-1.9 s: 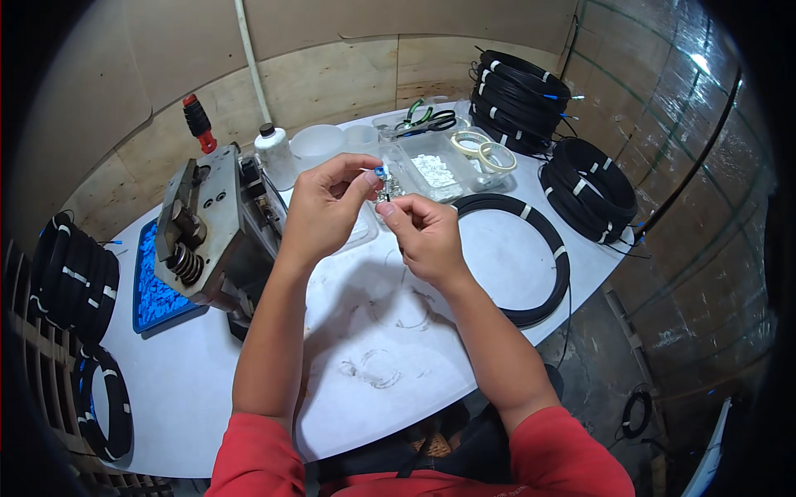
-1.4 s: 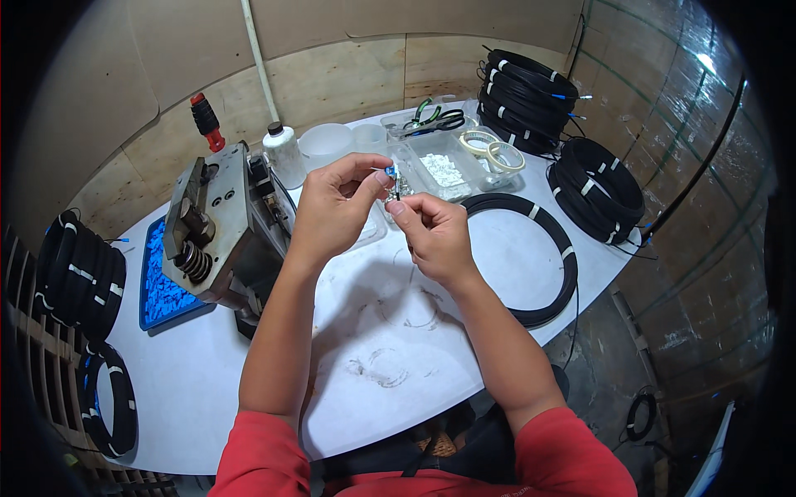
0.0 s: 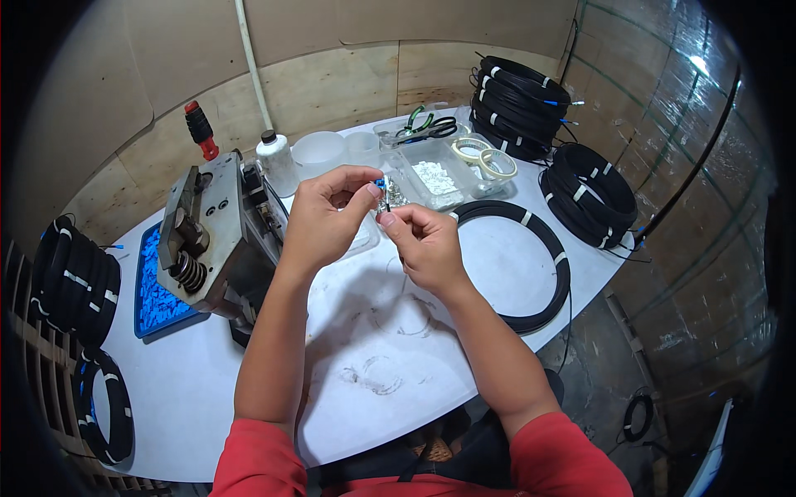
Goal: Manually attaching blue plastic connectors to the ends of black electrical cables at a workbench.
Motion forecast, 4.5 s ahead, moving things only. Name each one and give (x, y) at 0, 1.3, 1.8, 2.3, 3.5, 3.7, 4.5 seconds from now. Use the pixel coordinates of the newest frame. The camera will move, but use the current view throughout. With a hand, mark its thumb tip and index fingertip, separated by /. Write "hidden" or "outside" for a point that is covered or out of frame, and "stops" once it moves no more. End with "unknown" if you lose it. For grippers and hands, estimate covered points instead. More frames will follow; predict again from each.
left hand: (374, 189)/(379, 179) (378, 189)/(380, 178) (378, 188)/(380, 178) (379, 191)/(381, 178) (361, 172)/(370, 166) (358, 171)/(371, 166) (377, 188)/(387, 176)

